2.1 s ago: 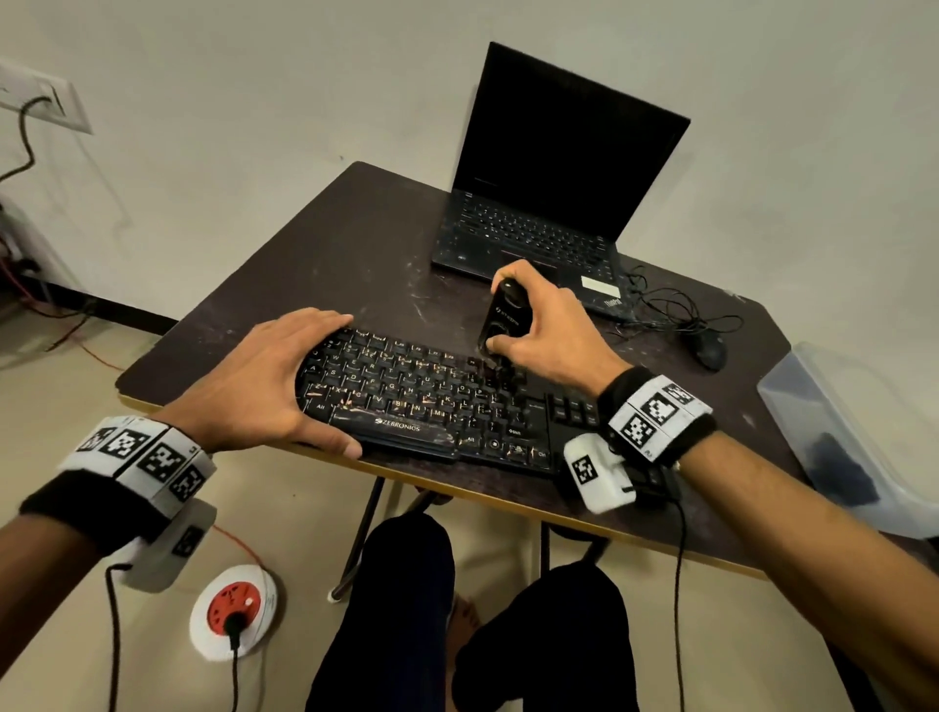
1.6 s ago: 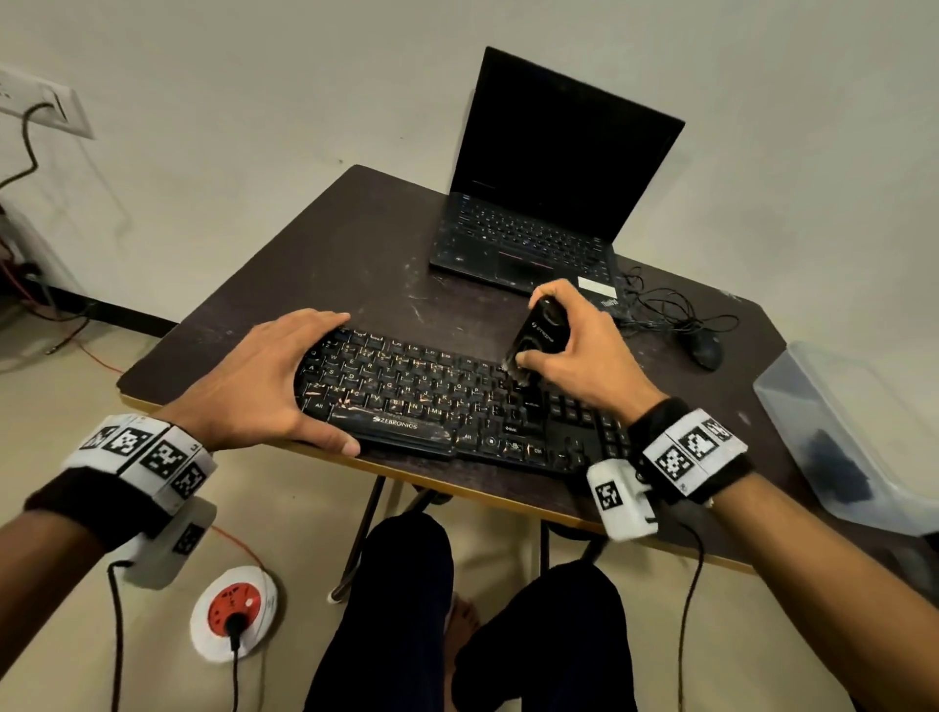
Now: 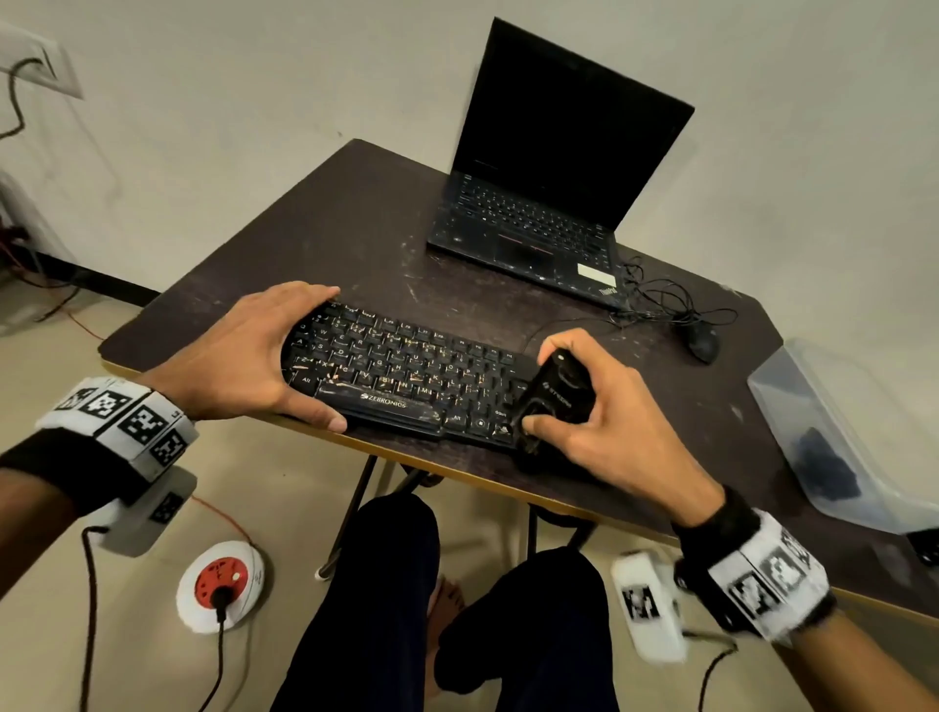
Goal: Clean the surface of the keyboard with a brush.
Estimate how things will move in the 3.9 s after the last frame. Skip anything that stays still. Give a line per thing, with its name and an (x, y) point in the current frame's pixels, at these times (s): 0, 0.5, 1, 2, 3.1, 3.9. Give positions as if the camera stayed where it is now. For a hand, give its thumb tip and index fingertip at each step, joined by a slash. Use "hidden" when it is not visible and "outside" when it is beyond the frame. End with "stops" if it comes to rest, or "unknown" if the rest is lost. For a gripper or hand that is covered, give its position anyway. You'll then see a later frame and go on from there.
black cleaning brush: (553, 393) (537, 416) (539, 413) (529, 403) (516, 406) (525, 388)
right hand: (530, 418)/(547, 365) (517, 433)/(531, 381) (525, 436)/(533, 384) (508, 425)/(523, 373) (498, 424)/(516, 374) (500, 399)/(529, 352)

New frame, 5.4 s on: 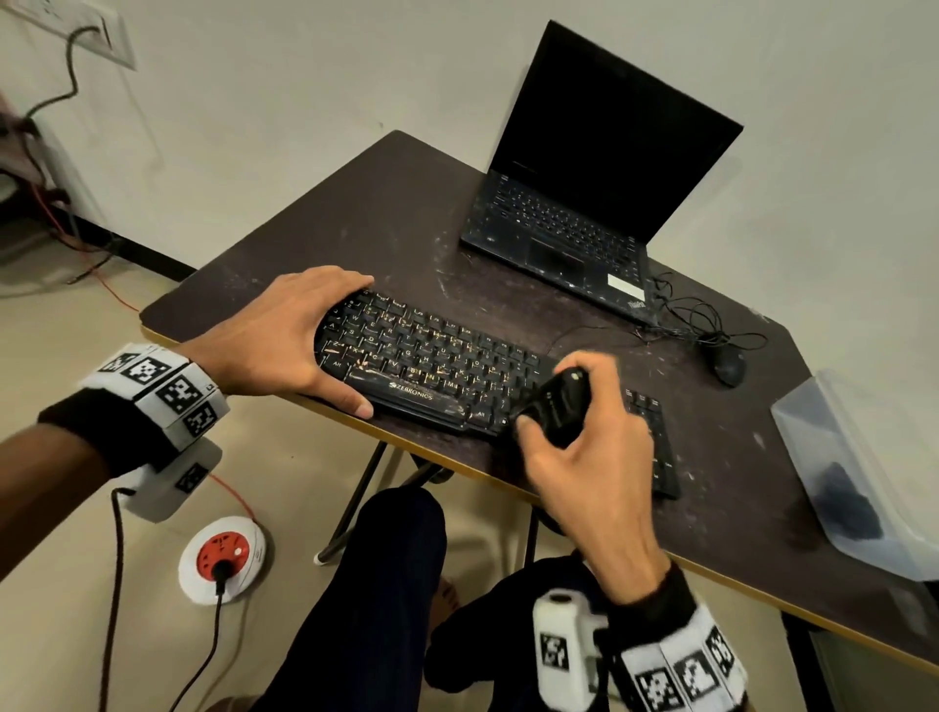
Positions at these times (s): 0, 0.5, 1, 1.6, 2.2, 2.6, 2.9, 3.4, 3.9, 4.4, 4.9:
black cleaning brush: (555, 408) (559, 388) (572, 359) (559, 347) (555, 360) (558, 341) (559, 336) (546, 344) (542, 337) (526, 359) (524, 347)
right hand: (528, 419)/(561, 373) (531, 399)/(564, 354) (542, 377)/(573, 332) (529, 369)/(554, 319) (529, 385)/(550, 336) (532, 373)/(548, 321) (533, 370)/(547, 316) (526, 375)/(533, 323) (521, 368)/(527, 316) (506, 390)/(512, 336) (505, 376)/(510, 323)

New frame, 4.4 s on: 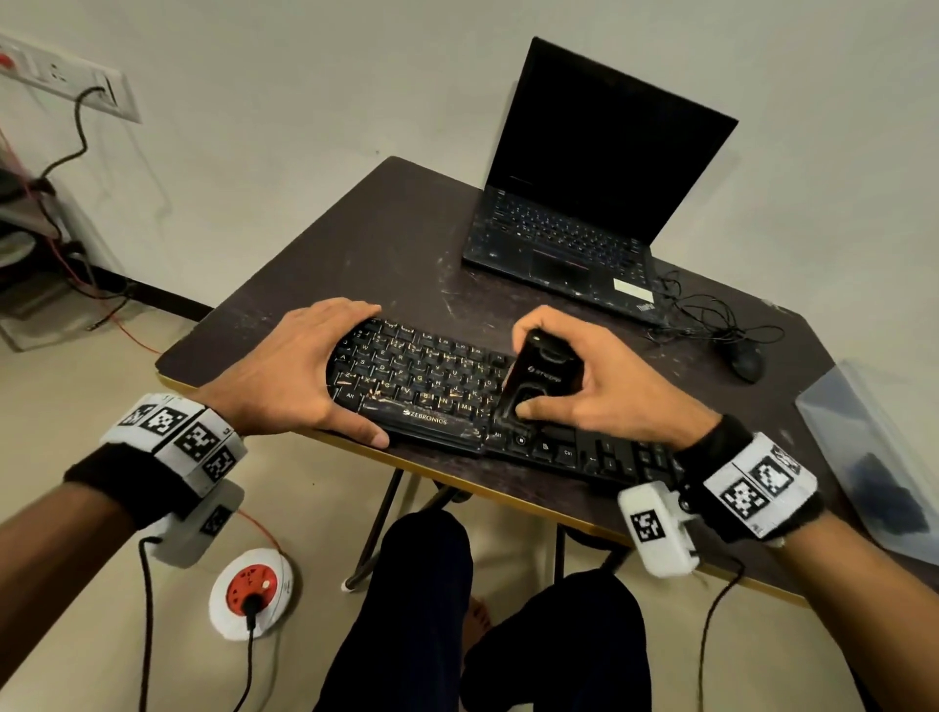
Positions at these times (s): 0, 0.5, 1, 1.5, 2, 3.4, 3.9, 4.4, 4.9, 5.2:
black cleaning brush: (538, 376) (536, 364) (531, 360) (551, 331) (551, 341) (533, 324) (529, 332) (521, 363) (542, 348) (543, 378)
left hand: (384, 443)/(380, 309) (385, 442)/(382, 310) (386, 442)/(382, 309) (387, 442)/(383, 312) (386, 444)/(382, 312) (386, 444)/(383, 310) (386, 443)/(383, 310) (385, 442)/(381, 311) (391, 445)/(358, 298) (400, 444)/(317, 339)
right hand: (521, 408)/(523, 354) (519, 394)/(520, 341) (518, 391)/(513, 339) (530, 364)/(538, 309) (531, 370)/(538, 317) (518, 362)/(514, 309) (514, 364)/(512, 311) (503, 398)/(501, 343) (522, 374)/(528, 322) (519, 402)/(532, 349)

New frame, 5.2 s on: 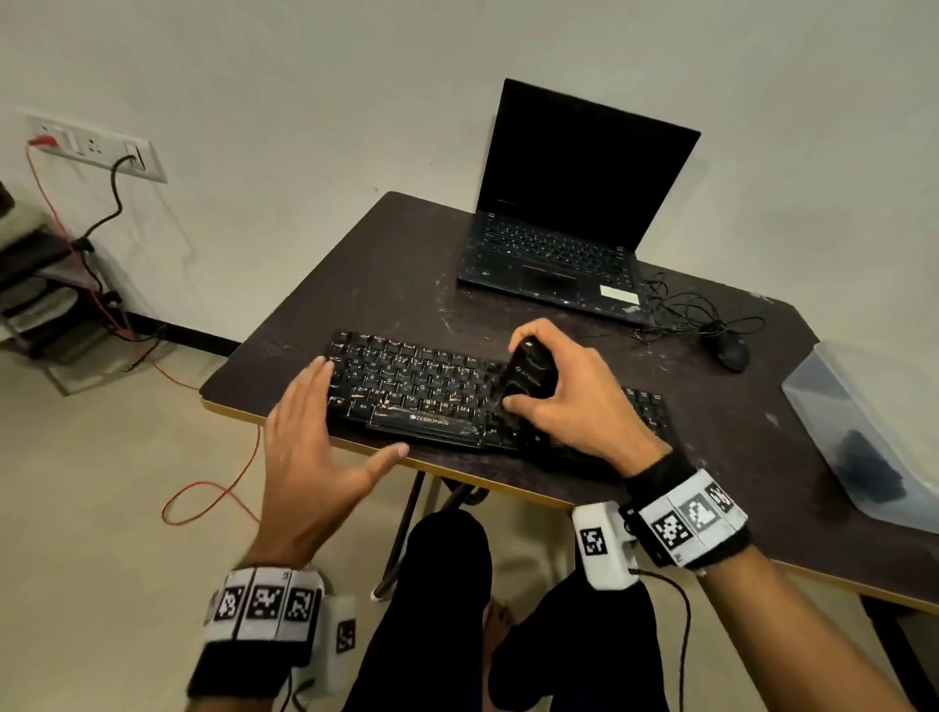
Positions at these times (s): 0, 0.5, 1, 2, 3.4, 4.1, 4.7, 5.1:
black cleaning brush: (525, 379) (508, 407) (518, 408) (533, 386) (514, 393) (506, 408) (519, 418) (514, 392)
left hand: (407, 445)/(330, 360) (401, 446)/(318, 382) (413, 448)/(320, 386) (411, 440)/(323, 373) (414, 424)/(336, 369) stops
right hand: (507, 402)/(513, 354) (493, 431)/(500, 380) (501, 428)/(510, 379) (510, 407)/(524, 364) (496, 411)/(506, 369) (496, 429)/(496, 385) (509, 438)/(495, 400) (507, 414)/(499, 372)

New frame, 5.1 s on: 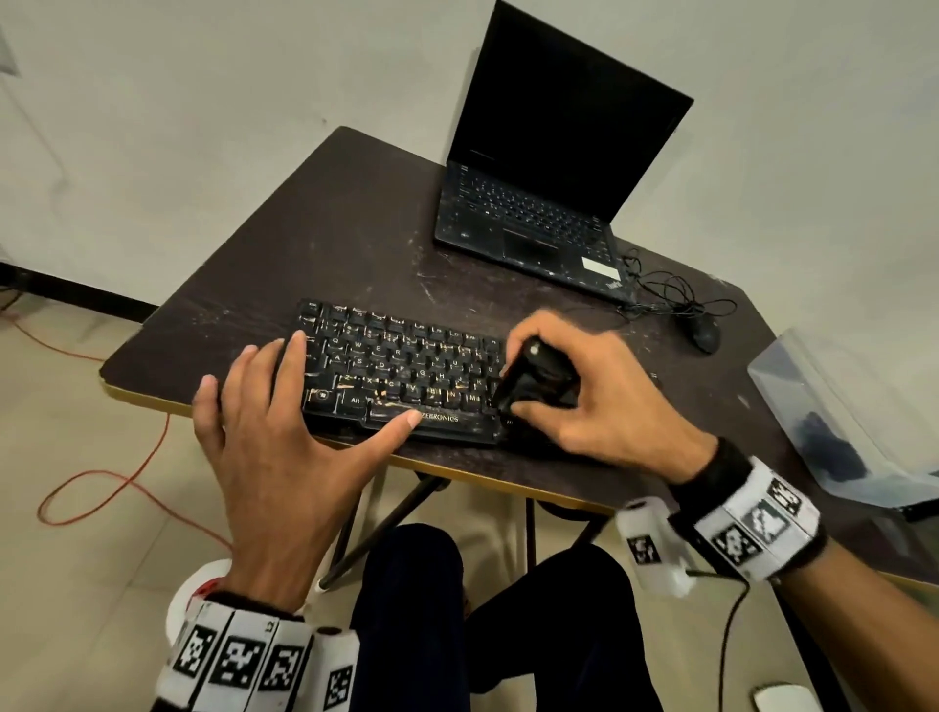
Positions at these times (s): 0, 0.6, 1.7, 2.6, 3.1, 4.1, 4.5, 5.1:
black cleaning brush: (534, 379) (518, 377) (523, 363) (537, 326) (511, 333) (510, 311) (518, 310) (526, 296)
right hand: (522, 405)/(519, 355) (499, 405)/(498, 353) (500, 389)/(507, 338) (518, 360)/(525, 309) (491, 367)/(494, 316) (493, 345)/(493, 296) (501, 340)/(503, 290) (502, 327)/(511, 277)

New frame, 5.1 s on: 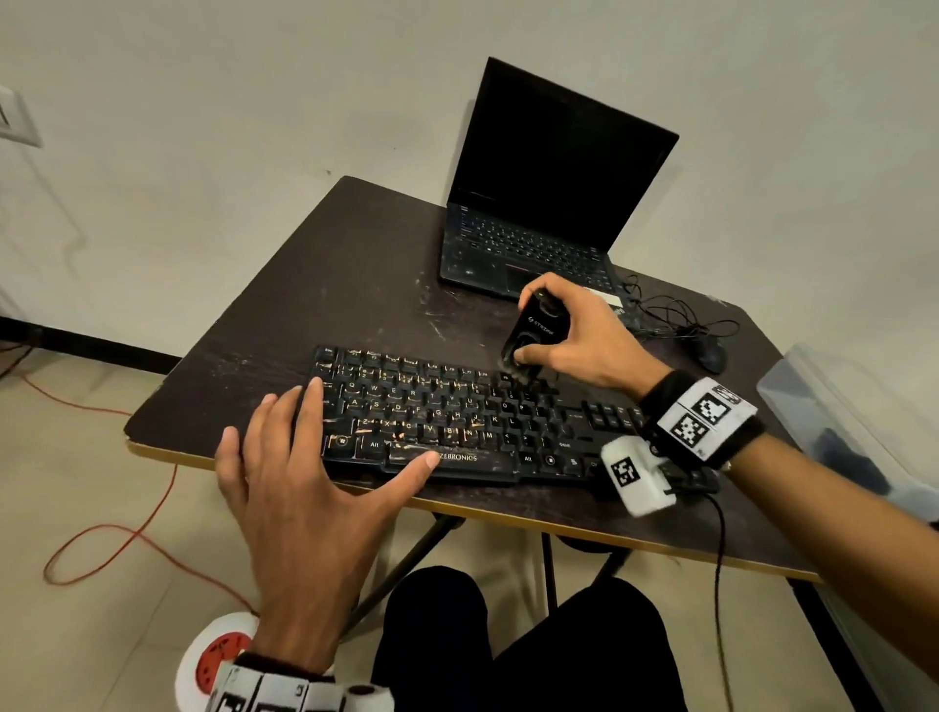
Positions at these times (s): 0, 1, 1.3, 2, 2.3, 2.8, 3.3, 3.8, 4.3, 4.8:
black cleaning brush: (536, 330) (504, 324) (506, 327) (485, 343) (485, 341) (489, 343) (486, 341) (502, 327) (507, 331) (489, 347)
right hand: (514, 361)/(520, 312) (481, 349)/(491, 304) (482, 348)/(500, 309) (469, 368)/(472, 331) (469, 366)/(473, 329) (471, 367)/(476, 329) (470, 367)/(473, 329) (480, 356)/(487, 316) (484, 357)/(491, 319) (468, 375)/(471, 334)

